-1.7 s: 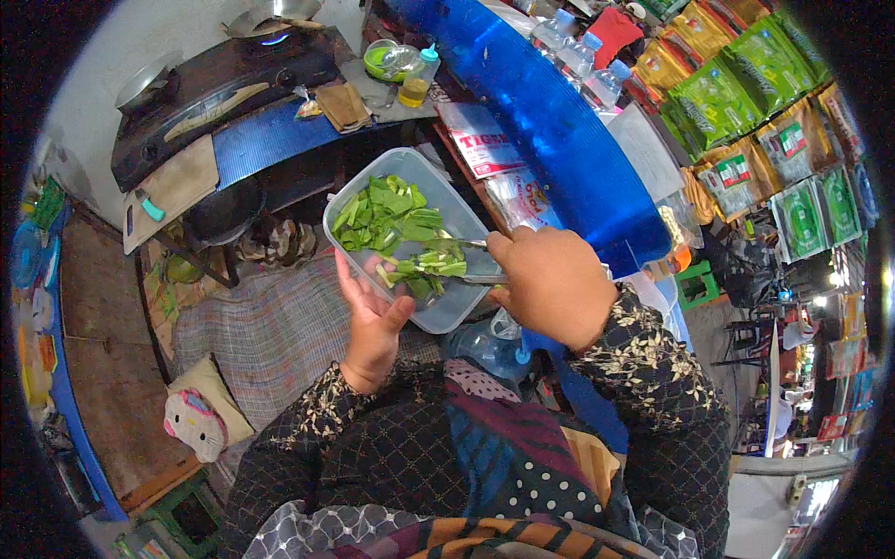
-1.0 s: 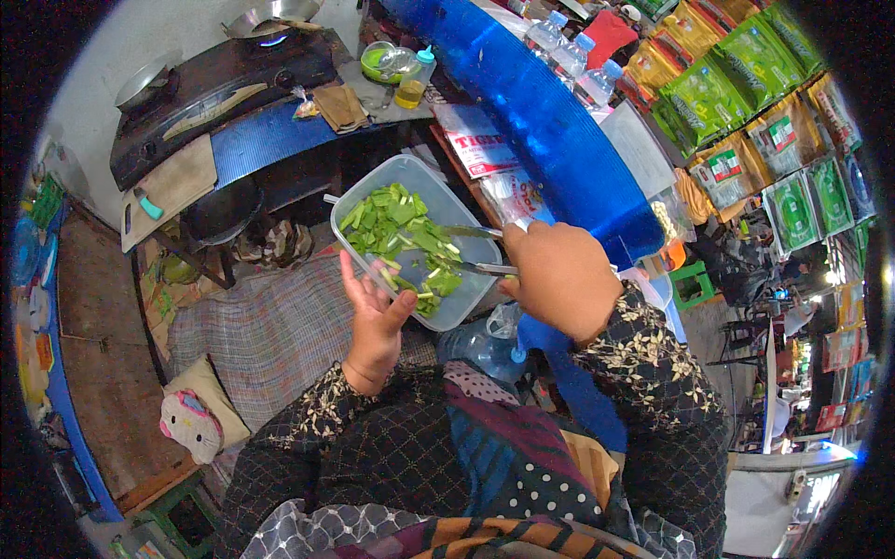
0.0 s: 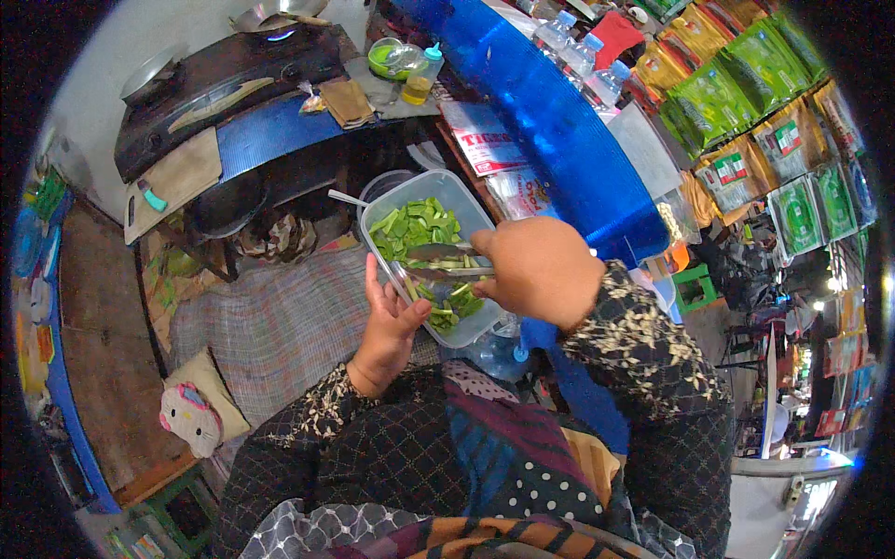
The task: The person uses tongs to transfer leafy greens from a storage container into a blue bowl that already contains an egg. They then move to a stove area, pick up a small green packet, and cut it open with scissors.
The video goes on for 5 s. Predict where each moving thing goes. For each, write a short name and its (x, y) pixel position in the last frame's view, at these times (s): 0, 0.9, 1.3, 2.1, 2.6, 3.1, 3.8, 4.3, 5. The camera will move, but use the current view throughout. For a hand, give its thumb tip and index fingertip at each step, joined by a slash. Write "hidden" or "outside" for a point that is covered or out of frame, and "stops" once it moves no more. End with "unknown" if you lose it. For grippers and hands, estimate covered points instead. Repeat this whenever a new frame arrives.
clear plastic container of chopped greens: (435, 256) (435, 247) (435, 248) (431, 250) (388, 236) (393, 242) (454, 276) (462, 295) (473, 292)
metal tongs: (466, 263) (473, 238) (465, 245) (505, 236) (528, 238) (534, 245) (530, 294) (518, 257) (536, 267)
left hand: (428, 302)/(374, 256) (427, 293)/(376, 249) (428, 292)/(375, 252) (415, 289)/(368, 254) (373, 270)/(335, 244) (379, 282)/(334, 250) (415, 297)/(395, 249) (413, 286)/(423, 255) (430, 269)/(443, 251)
right hand: (488, 286)/(491, 253) (490, 265)/(500, 234) (485, 270)/(489, 234) (522, 269)/(525, 238) (540, 270)/(543, 247) (533, 271)/(547, 252) (566, 303)/(553, 280) (561, 264)/(548, 244) (568, 266)/(556, 255)

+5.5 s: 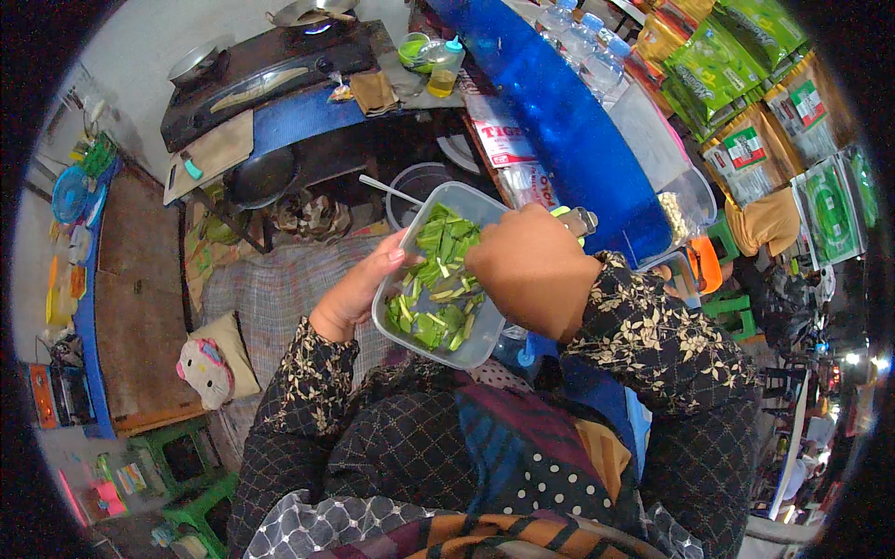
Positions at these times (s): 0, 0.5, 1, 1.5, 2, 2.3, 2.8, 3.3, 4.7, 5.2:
clear plastic container of chopped greens: (442, 275) (421, 271) (418, 273) (414, 273) (409, 275) (416, 279) (417, 280) (411, 286) (413, 285) (430, 286)
metal tongs: (576, 224) (550, 213) (549, 207) (551, 209) (539, 217) (581, 230) (480, 265) (475, 286) (496, 263) (579, 246)
left hand: (405, 250)/(427, 226) (377, 252)/(397, 231) (386, 238)/(413, 224) (380, 236)/(413, 224) (363, 245)/(391, 233) (380, 245)/(407, 232) (378, 252)/(405, 233) (376, 255)/(405, 238) (366, 253)/(396, 235) (398, 248)/(431, 232)
right hand: (506, 273)/(503, 271) (587, 225)/(573, 193) (487, 274)/(491, 274) (479, 276)/(478, 270) (577, 212)/(569, 203) (502, 275)/(497, 268) (525, 267)/(517, 251) (521, 277)/(500, 259) (542, 273)/(513, 237) (505, 314)/(493, 306)

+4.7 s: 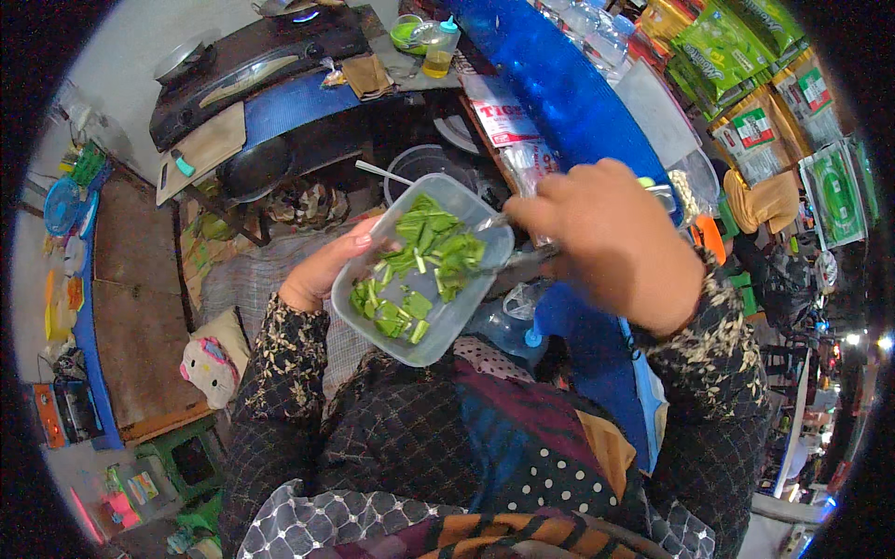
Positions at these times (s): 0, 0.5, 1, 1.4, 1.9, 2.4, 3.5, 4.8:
clear plastic container of chopped greens: (422, 268) (441, 268) (443, 268) (445, 262) (441, 264) (439, 266) (452, 223) (405, 235)
metal tongs: (512, 243) (597, 226) (494, 263) (483, 299) (597, 230) (587, 233) (482, 249) (551, 234)
left hand: (373, 236)/(402, 216) (407, 230)/(439, 213) (410, 232)/(440, 211) (405, 230)/(435, 206) (406, 228)/(435, 209) (407, 232)/(434, 210) (406, 233)/(389, 195) (361, 243)/(346, 215)
right hand: (560, 254)/(530, 217) (521, 297)/(509, 288) (536, 258)/(519, 243) (528, 292)/(519, 276) (510, 263)/(502, 255) (496, 264)/(489, 254) (516, 267)/(510, 245) (562, 272)/(581, 220)

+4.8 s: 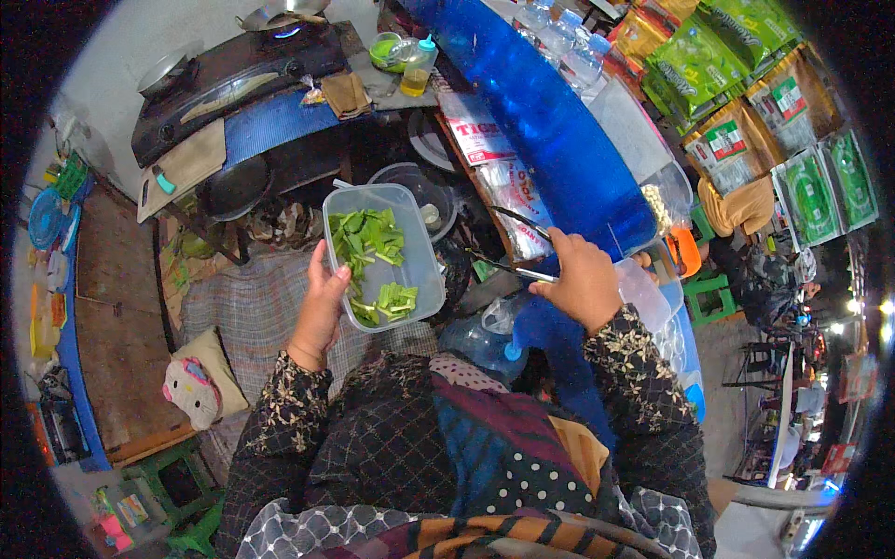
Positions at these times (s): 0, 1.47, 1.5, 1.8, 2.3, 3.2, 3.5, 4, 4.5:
clear plastic container of chopped greens: (385, 257) (449, 262) (452, 261) (453, 252) (438, 249) (386, 246) (404, 261) (418, 265) (407, 255)
metal tongs: (526, 250) (518, 305) (510, 305) (487, 286) (473, 275) (526, 216) (457, 271) (430, 241) (446, 255)
left hand: (343, 266)/(326, 238) (398, 284)/(392, 225) (400, 285)/(393, 225) (403, 274)/(390, 218) (384, 263)/(382, 223) (343, 264)/(333, 230) (359, 275)/(350, 230) (369, 272)/(373, 232) (347, 268)/(366, 228)
right hand: (538, 286)/(555, 235) (532, 334)/(528, 277) (527, 337)/(519, 280) (515, 312)/(506, 276) (518, 284)/(502, 248) (551, 247)/(551, 203) (496, 271)/(467, 238) (466, 247)/(447, 224) (489, 269)/(466, 227)

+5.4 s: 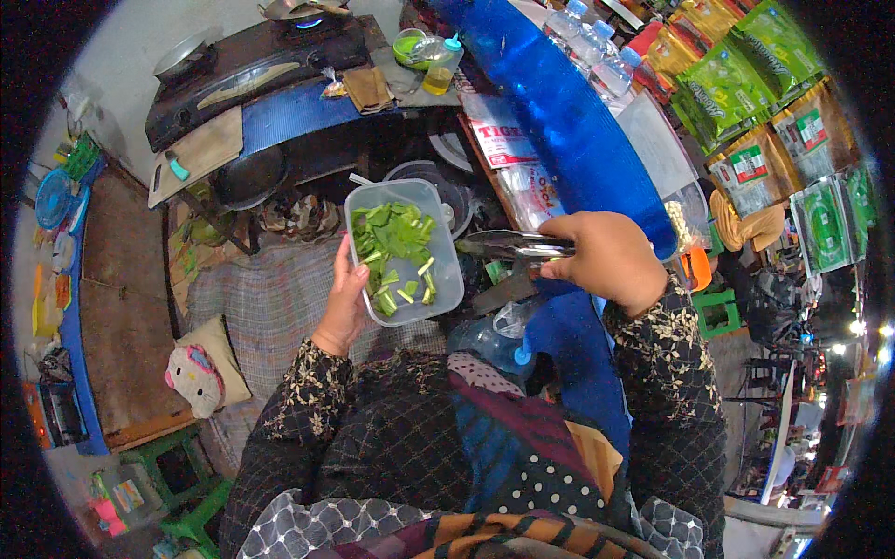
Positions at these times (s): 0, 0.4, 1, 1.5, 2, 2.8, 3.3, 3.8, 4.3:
clear plastic container of chopped greens: (404, 252) (418, 249) (421, 245) (443, 255) (436, 252) (437, 249) (423, 251) (398, 253) (401, 249)
metal tongs: (524, 246) (550, 228) (553, 230) (504, 263) (505, 290) (480, 287) (500, 237) (547, 223) (533, 229)
left hand: (365, 265)/(357, 233) (384, 300)/(350, 218) (384, 280)/(366, 224) (403, 282)/(383, 228) (396, 281)/(373, 226) (387, 270)/(379, 218) (375, 273)/(372, 225) (364, 275)/(343, 237) (365, 272)/(343, 233)
right hand: (555, 273)/(549, 236) (573, 267)/(582, 214) (580, 281)/(591, 207) (533, 279)/(518, 241) (546, 309)/(532, 275) (518, 304)/(495, 262) (539, 267)/(525, 220) (571, 253)/(569, 216) (548, 254)/(559, 225)

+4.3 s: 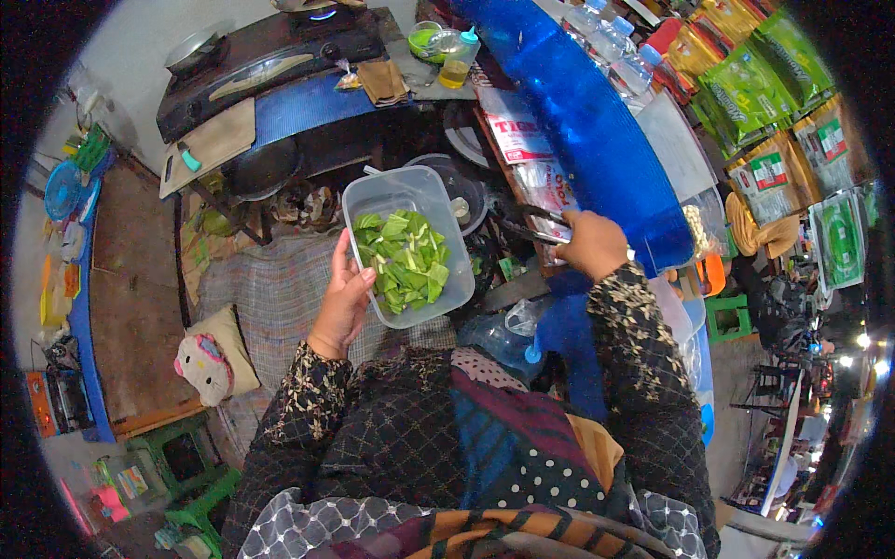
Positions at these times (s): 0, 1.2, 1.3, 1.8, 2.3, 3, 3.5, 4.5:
clear plastic container of chopped greens: (408, 247) (419, 248) (424, 249) (454, 261) (453, 256) (433, 243) (427, 242) (437, 239)
metal tongs: (543, 226) (573, 211) (573, 208) (486, 220) (488, 242) (515, 230) (568, 204) (496, 264)
left hand: (372, 271)/(350, 231) (384, 266)/(362, 227) (383, 267)/(365, 227) (401, 279)/(402, 229) (406, 277)/(394, 231) (408, 282)/(366, 229) (401, 280)/(365, 229) (410, 279)/(371, 225)
right hand: (558, 253)/(568, 223) (594, 233)/(594, 199) (591, 235)/(591, 195) (526, 223)/(516, 211) (522, 258)/(518, 228) (546, 261)/(546, 221) (580, 234)/(597, 199) (526, 270)/(521, 249)

